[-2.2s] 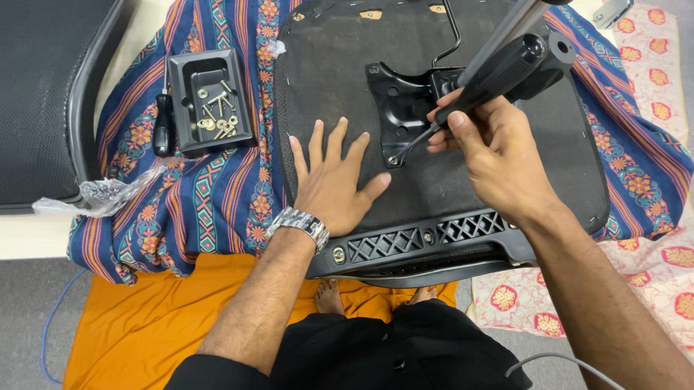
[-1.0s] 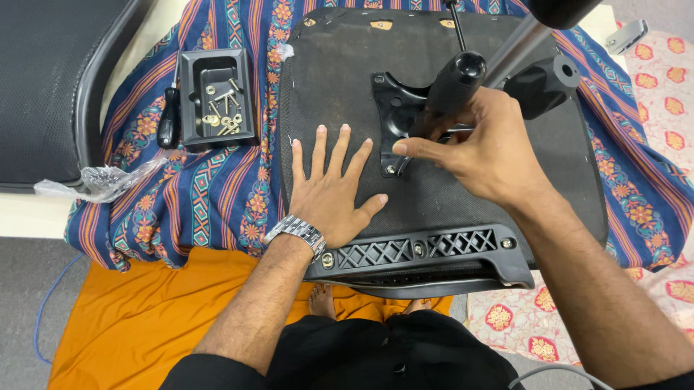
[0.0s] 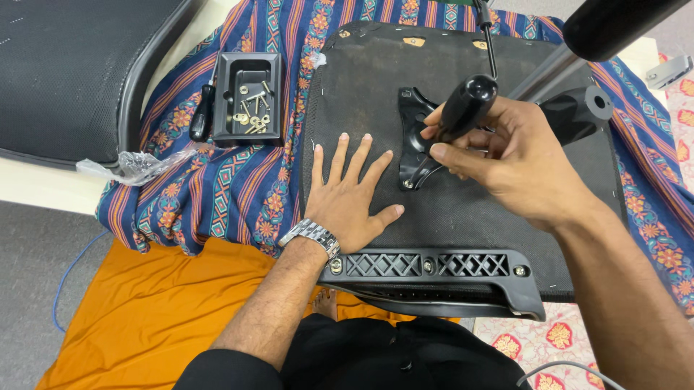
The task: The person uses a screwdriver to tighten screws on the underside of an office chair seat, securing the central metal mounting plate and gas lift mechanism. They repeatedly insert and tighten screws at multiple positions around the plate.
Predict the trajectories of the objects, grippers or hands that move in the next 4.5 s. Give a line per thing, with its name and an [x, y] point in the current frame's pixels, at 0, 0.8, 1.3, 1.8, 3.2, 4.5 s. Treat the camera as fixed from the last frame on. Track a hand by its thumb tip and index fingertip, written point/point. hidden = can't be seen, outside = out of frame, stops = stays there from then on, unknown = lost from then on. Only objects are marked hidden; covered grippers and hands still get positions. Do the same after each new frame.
large black-handled screwdriver: [455, 121] [493, 139] [472, 146] [452, 111] [457, 134] [452, 126]
left hand: [400, 210]/[387, 152] [400, 213]/[388, 153] [401, 212]/[388, 153] [398, 213]/[385, 155] [499, 101]/[481, 99] [497, 115]/[492, 73]
right hand: [431, 156]/[436, 132] [429, 160]/[460, 159] [426, 173]/[430, 159] [403, 140]/[441, 148] [425, 167]/[452, 168] [432, 166]/[435, 150]

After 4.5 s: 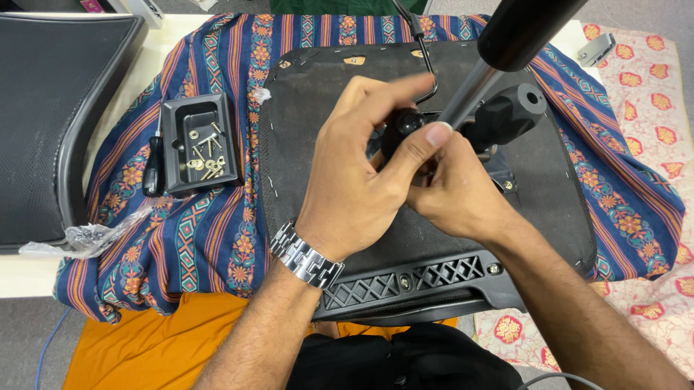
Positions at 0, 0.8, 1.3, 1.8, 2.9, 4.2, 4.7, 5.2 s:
large black-handled screwdriver: [401, 139] [409, 136] [410, 130] [404, 140] [401, 131] [392, 137] stops
left hand: [437, 128]/[425, 87] [422, 112]/[419, 95] [417, 115]/[414, 85] [443, 132]/[413, 76] [403, 113]/[403, 84] [406, 104]/[401, 83] [402, 96]/[406, 66] [409, 109]/[399, 92]
right hand: [393, 177]/[393, 161] [397, 182]/[406, 172] [397, 175]/[401, 164] [391, 168]/[383, 153] [389, 179]/[385, 158] [370, 179]/[389, 157] [369, 183]/[376, 158] [369, 178]/[378, 162]

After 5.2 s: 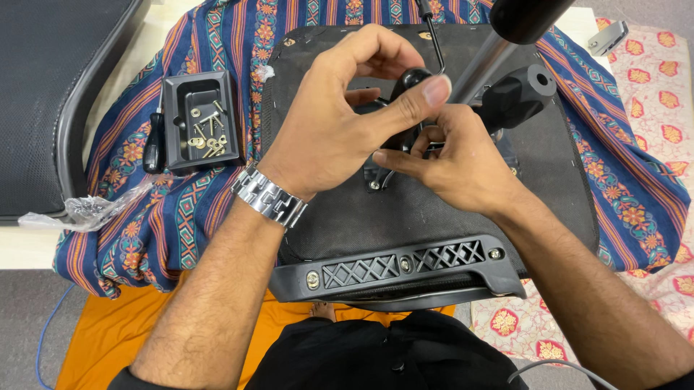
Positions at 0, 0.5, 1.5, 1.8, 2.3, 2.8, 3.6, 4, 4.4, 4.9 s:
large black-handled screwdriver: [404, 117] [405, 114] [409, 118] [409, 117] [406, 119] [404, 118] [413, 112] [396, 106] [408, 113] [400, 119]
left hand: [429, 87]/[419, 70] [418, 83]/[411, 67] [415, 81]/[416, 74] [421, 88]/[433, 77] [415, 90]/[412, 68] [430, 100]/[425, 59] [430, 86]/[425, 47] [419, 81]/[415, 43] [408, 81]/[403, 43] [411, 79]/[402, 54]
right hand: [381, 162]/[391, 146] [379, 157]/[395, 151] [376, 160]/[401, 148] [378, 162]/[397, 155] [386, 157]/[395, 145] [384, 153]/[402, 145] [391, 143]/[406, 133] [381, 143]/[396, 122] [379, 143]/[408, 125] [374, 161]/[403, 143]

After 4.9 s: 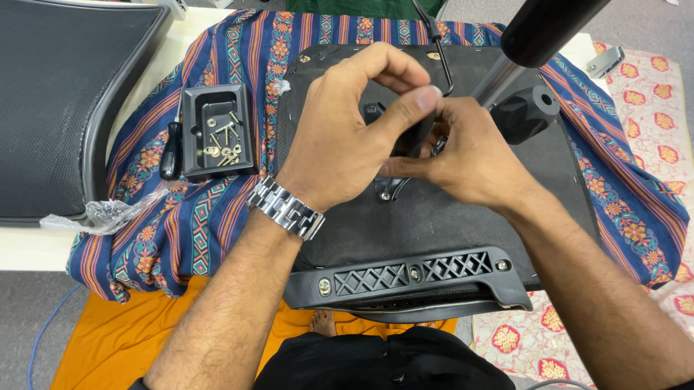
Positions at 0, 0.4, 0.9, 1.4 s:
large black-handled screwdriver: [415, 132] [415, 130] [421, 119] [430, 131]
left hand: [430, 95]/[422, 73] [436, 102]/[430, 55] [439, 103]/[429, 42] [460, 118]/[426, 95]

